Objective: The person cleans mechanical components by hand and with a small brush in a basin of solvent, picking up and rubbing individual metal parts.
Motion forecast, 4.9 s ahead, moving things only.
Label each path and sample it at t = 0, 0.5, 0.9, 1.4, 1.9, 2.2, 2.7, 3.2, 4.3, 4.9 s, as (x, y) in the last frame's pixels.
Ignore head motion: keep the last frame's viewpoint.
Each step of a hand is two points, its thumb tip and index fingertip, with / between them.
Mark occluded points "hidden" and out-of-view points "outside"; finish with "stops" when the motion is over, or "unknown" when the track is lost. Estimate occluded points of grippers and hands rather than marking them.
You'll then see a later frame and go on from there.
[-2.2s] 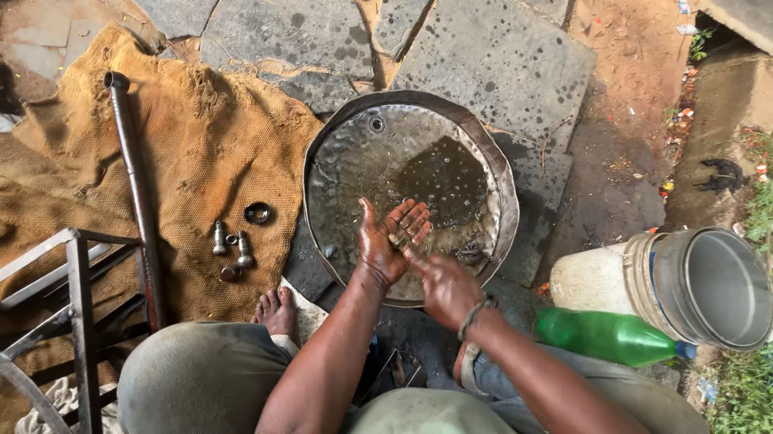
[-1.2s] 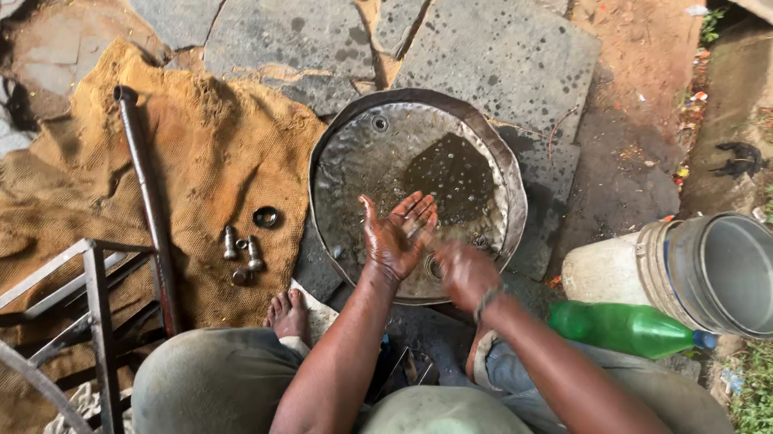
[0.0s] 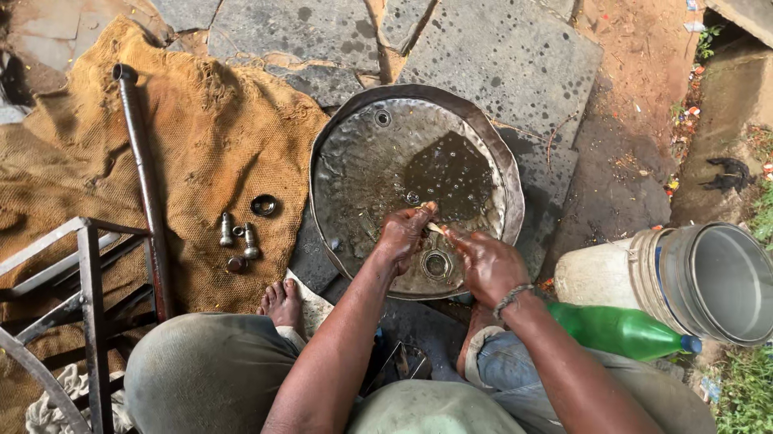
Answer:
small cream toothbrush: (440, 230) (455, 219) (436, 209) (430, 198) (455, 228) (438, 230) (423, 207) (420, 198) (427, 207) (407, 197)
small dark metal ring nut: (426, 213) (417, 199) (420, 197) (422, 203) (416, 203) (415, 209) (419, 221) (413, 214) (399, 184) (400, 194)
left hand: (434, 205)/(433, 221) (412, 191)/(420, 192) (414, 195)/(421, 193) (417, 197)/(423, 200) (407, 187)/(422, 195) (401, 193)/(408, 205) (411, 205)/(428, 196) (404, 198)/(420, 192) (387, 179)/(401, 173) (388, 183)/(403, 176)
right hand: (468, 253)/(450, 233) (461, 248)/(457, 215) (448, 244)/(439, 201) (443, 243)/(437, 209) (461, 257)/(459, 222) (455, 262)/(444, 228) (440, 257)/(431, 216) (430, 230)/(426, 196) (447, 233)/(432, 206) (426, 229)/(419, 205)

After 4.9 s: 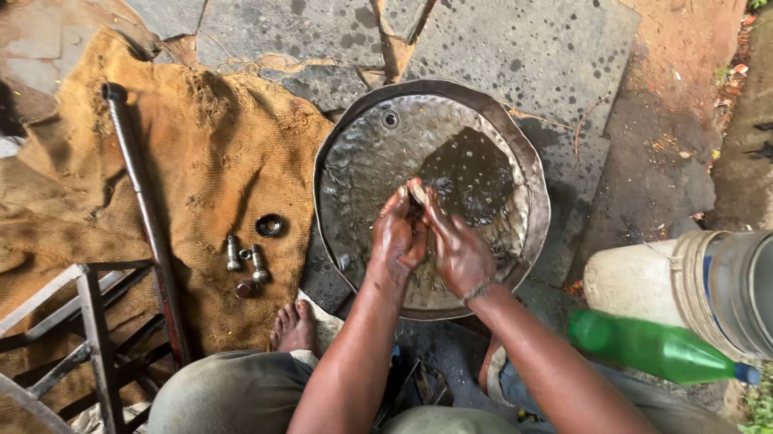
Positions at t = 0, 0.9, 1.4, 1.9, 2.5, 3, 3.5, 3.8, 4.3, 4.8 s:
small cream toothbrush: (422, 198) (427, 198) (441, 244) (433, 267) stops
small dark metal ring nut: (413, 203) (413, 189) (401, 217) (423, 234) (432, 204) (419, 210) (442, 229) (297, 228) (255, 238) (255, 238)
left hand: (400, 190)/(416, 182) (400, 184)/(408, 173) (393, 211)/(399, 213) (412, 239)/(411, 238) (407, 226)/(405, 218) (405, 209)/(407, 200) (380, 239)/(380, 240) (378, 247)/(380, 245) (384, 242)/(386, 240) (376, 246)/(379, 244)
right hand: (444, 238)/(436, 213) (434, 224)/(433, 178) (451, 265)/(447, 250) (432, 236)/(431, 223) (435, 203)/(436, 192) (411, 214)/(404, 193) (429, 214)/(428, 207) (294, 238)/(288, 220) (396, 205)/(394, 192) (466, 201)/(465, 201)

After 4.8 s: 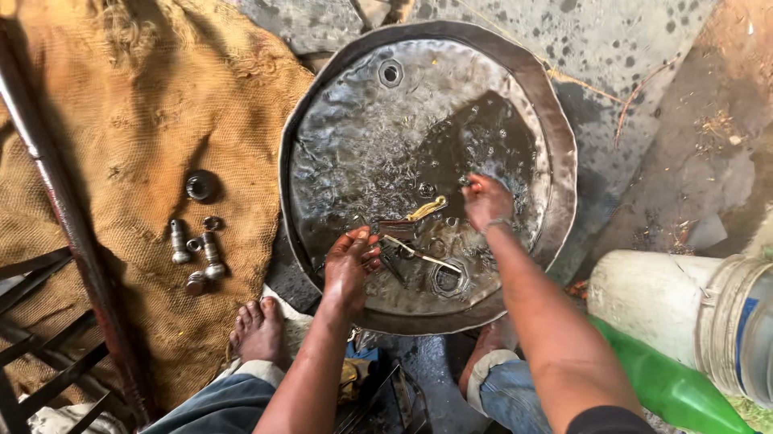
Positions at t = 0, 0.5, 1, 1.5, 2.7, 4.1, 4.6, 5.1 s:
small cream toothbrush: (422, 254) (457, 222) (494, 188) (416, 225) (435, 207) (441, 218) (445, 230) (436, 210)
small dark metal ring nut: (465, 182) (387, 232) (378, 229) (393, 219) (425, 206) (427, 215) (428, 206) (426, 216)
left hand: (363, 234)/(367, 230) (373, 229)/(384, 220) (368, 223)/(376, 217) (379, 208)/(390, 195) (408, 200)/(427, 200) (410, 201)/(428, 188) (408, 196)/(427, 183) (411, 193)/(432, 190)
right hand: (474, 174)/(472, 173) (402, 233)/(396, 216) (492, 203)/(493, 194) (437, 262)/(421, 228) (445, 291)/(441, 254) (452, 288)/(446, 245) (455, 284)/(453, 235) (447, 294)/(454, 247)

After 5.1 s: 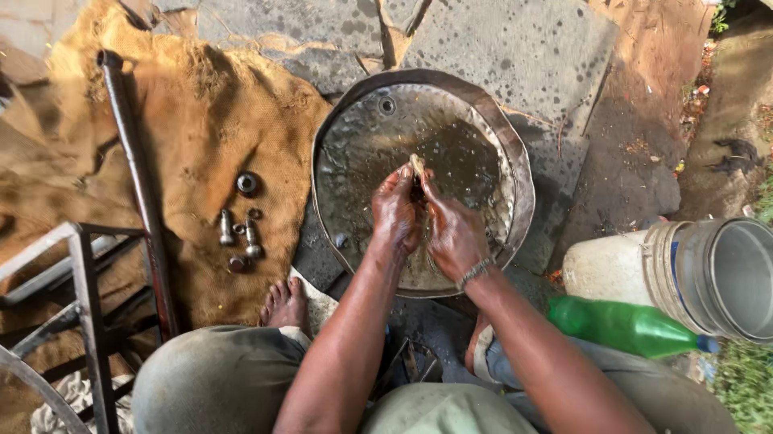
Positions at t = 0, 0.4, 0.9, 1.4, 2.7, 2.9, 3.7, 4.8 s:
small cream toothbrush: (422, 175) (415, 169) (440, 173) (419, 195) (419, 187) (417, 214) (426, 217) (451, 189)
small dark metal ring nut: (415, 186) (414, 186) (416, 179) (410, 189) (407, 189) (404, 187) (410, 199) (370, 218)
left hand: (404, 169)/(419, 167) (399, 169)/(424, 170) (403, 170)/(412, 159) (408, 173)/(412, 160) (391, 176)/(409, 170) (386, 176)/(404, 172) (382, 182)/(418, 190) (359, 210)/(368, 211)
right hand: (433, 234)/(434, 188) (435, 214)/(427, 179) (449, 217)/(441, 176) (435, 240)/(428, 201) (443, 242)/(432, 203) (430, 268)/(425, 224) (440, 242)/(425, 212) (456, 212)/(449, 195)

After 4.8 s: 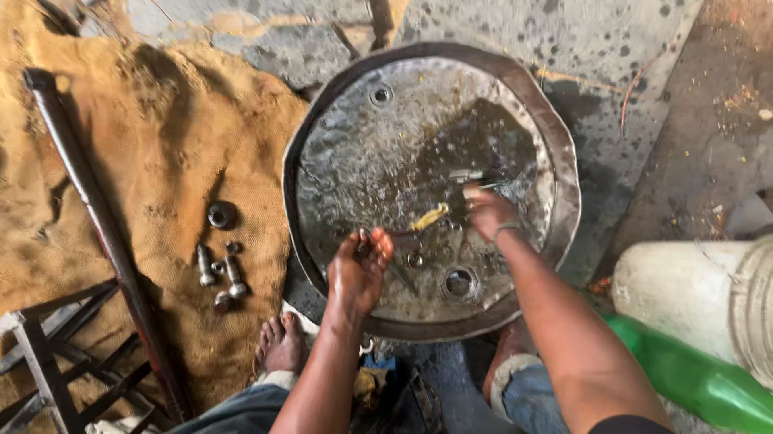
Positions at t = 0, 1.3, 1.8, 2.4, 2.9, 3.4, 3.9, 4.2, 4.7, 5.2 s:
small cream toothbrush: (473, 182) (430, 306) (424, 319) (430, 303) (457, 271) (456, 299) (439, 297) (425, 320) (426, 325) (430, 330)
small dark metal ring nut: (366, 247) (412, 312) (412, 315) (427, 293) (438, 277) (442, 283) (420, 312) (406, 321) (417, 294) (403, 300)
left hand: (352, 237)/(363, 239) (339, 282)/(438, 263) (325, 285)/(440, 262) (325, 268)/(432, 244) (403, 281)/(428, 241) (430, 281)/(445, 269) (395, 305)/(450, 263) (319, 286)/(448, 258) (337, 275)/(441, 252) (363, 264)/(434, 253)
right hand: (479, 211)/(471, 189) (467, 345)/(436, 300) (458, 339)/(426, 308) (456, 341)/(429, 304) (477, 315)/(465, 277) (483, 332)/(462, 305) (466, 333)/(445, 303) (454, 352)/(437, 327) (452, 356)/(430, 323) (454, 367)/(440, 331)

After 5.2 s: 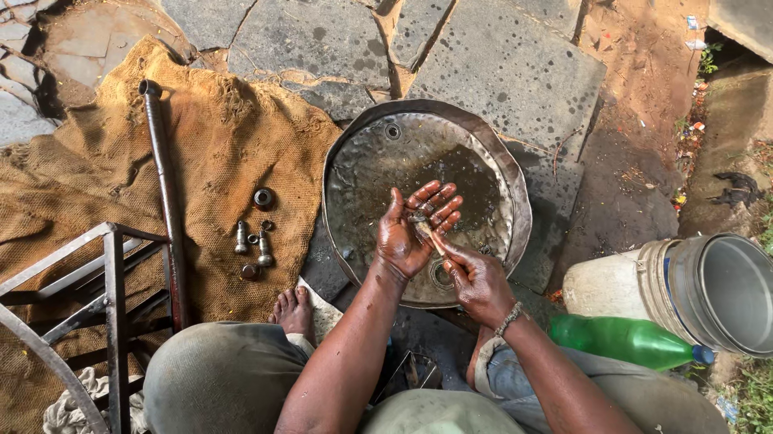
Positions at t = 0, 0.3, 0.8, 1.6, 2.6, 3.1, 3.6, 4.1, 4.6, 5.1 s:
small cream toothbrush: (431, 237) (441, 231) (431, 250) (424, 237) (432, 228) (425, 227) (429, 225) (426, 196) (412, 213) (423, 219)
left hand: (392, 188)/(437, 184) (404, 191)/(446, 191) (395, 193)/(427, 201) (366, 195)/(422, 184) (407, 195)/(435, 190) (389, 199)/(422, 189) (405, 193)/(411, 176) (416, 193)/(418, 174) (394, 190)/(412, 183) (402, 195)/(420, 190)
right hand: (446, 266)/(439, 236) (452, 261)/(447, 231) (451, 273)/(442, 249) (445, 270)/(429, 242) (453, 256)/(441, 231) (437, 254)/(428, 222) (434, 248)/(428, 220) (434, 253)/(427, 213) (433, 240)/(425, 210) (445, 257)/(434, 231)

